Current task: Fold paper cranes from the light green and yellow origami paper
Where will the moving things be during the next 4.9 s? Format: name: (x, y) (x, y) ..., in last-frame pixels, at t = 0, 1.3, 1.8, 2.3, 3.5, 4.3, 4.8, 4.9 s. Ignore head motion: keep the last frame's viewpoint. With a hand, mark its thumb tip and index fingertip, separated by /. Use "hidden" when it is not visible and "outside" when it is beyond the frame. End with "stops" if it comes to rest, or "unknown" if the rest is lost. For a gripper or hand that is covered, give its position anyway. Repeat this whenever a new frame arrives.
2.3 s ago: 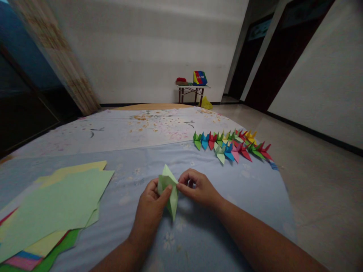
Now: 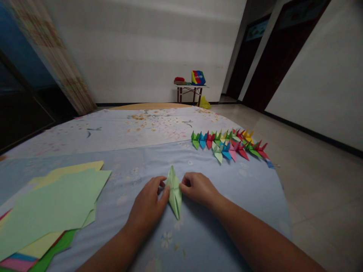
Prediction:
left hand: (170, 187)/(169, 181) (168, 194)/(171, 183) (167, 194)/(171, 182) (168, 194)/(173, 182) (165, 193)/(169, 180) (168, 195)/(172, 182) stops
right hand: (183, 186)/(184, 188) (175, 189)/(169, 179) (176, 191)/(171, 180) (176, 190)/(172, 181) (174, 196)/(173, 184) (178, 184)/(176, 181) (175, 184)/(175, 183) (175, 185)/(174, 183)

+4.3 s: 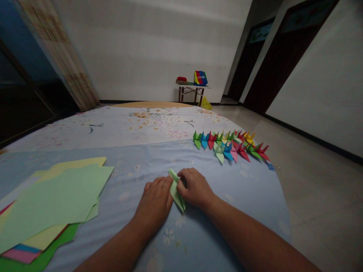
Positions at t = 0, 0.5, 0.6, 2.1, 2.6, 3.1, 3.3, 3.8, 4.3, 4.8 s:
left hand: (170, 193)/(174, 180) (172, 193)/(178, 179) (172, 193)/(177, 180) (170, 192)/(176, 176) stops
right hand: (180, 182)/(178, 179) (177, 183)/(176, 181) (177, 183)/(176, 182) (180, 188)/(178, 184) (180, 188)/(179, 184) (181, 188)/(180, 185) (180, 188)/(180, 184) (181, 188)/(180, 185) (184, 190)/(181, 185) (180, 190)/(176, 179)

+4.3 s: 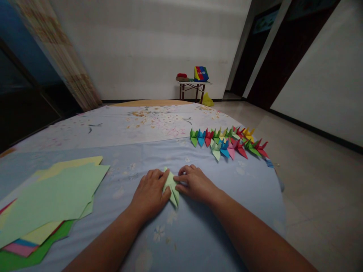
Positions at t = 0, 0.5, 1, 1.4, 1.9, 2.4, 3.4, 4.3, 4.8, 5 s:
left hand: (169, 187)/(170, 172) (170, 189)/(170, 172) (169, 189)/(171, 172) (169, 189)/(170, 171) (169, 189)/(173, 174) (170, 189)/(172, 174) (173, 185)/(171, 172) (178, 194)/(172, 172) (179, 197)/(172, 173) (180, 201)/(172, 172)
right hand: (177, 188)/(175, 183) (173, 188)/(169, 177) (175, 186)/(169, 176) (176, 187)/(172, 182) (176, 187)/(171, 181) (176, 186)/(174, 182) (178, 188)/(178, 185) (177, 188)/(175, 179) (176, 193)/(175, 175) (176, 185)/(176, 174)

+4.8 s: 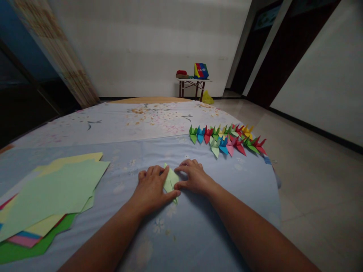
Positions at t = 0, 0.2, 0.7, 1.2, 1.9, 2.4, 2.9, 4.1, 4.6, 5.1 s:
left hand: (178, 192)/(171, 169) (179, 196)/(171, 169) (177, 196)/(171, 165) (160, 182)/(163, 176) (164, 183)/(166, 168) (164, 182)/(165, 165) (171, 198)/(172, 180) (173, 214)/(173, 190) (173, 200)/(172, 188) (171, 199)/(170, 185)
right hand: (175, 188)/(174, 171) (175, 180)/(175, 170) (171, 180)/(170, 174) (171, 180)/(169, 175) (171, 180)/(170, 175) (171, 180)/(169, 175) (170, 179)/(169, 174) (171, 180)/(170, 176) (170, 179)/(170, 177) (163, 176)/(166, 157)

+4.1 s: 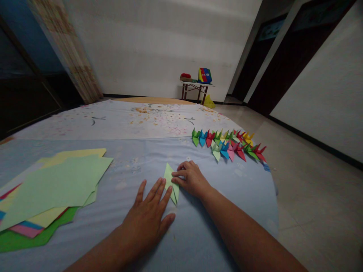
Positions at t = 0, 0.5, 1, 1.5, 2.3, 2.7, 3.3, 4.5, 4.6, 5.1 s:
left hand: (174, 213)/(174, 190) (175, 200)/(174, 188) (172, 199)/(172, 185) (172, 199)/(171, 185) (173, 198)/(171, 180) (174, 199)/(173, 181) (174, 199)/(175, 181) stops
right hand: (172, 180)/(171, 176) (172, 179)/(172, 177) (165, 176)/(169, 157) (170, 161)/(177, 147) (172, 168)/(175, 161) (172, 168)/(174, 161) (170, 170)/(174, 161) (171, 170)/(174, 161) (171, 170)/(174, 161) (172, 162)/(174, 159)

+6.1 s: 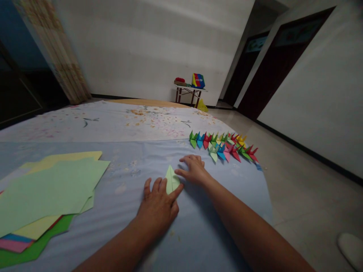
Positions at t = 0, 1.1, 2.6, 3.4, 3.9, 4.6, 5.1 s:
left hand: (176, 201)/(182, 185) (171, 191)/(174, 184) (173, 200)/(173, 184) (172, 200)/(173, 183) (172, 202)/(174, 181) (173, 201)/(175, 182) (168, 194)/(172, 178)
right hand: (175, 173)/(179, 162) (176, 181)/(174, 171) (174, 188)/(171, 173) (172, 174)/(170, 165) (172, 175)/(168, 171) (173, 173)/(168, 169) (177, 177)/(171, 169)

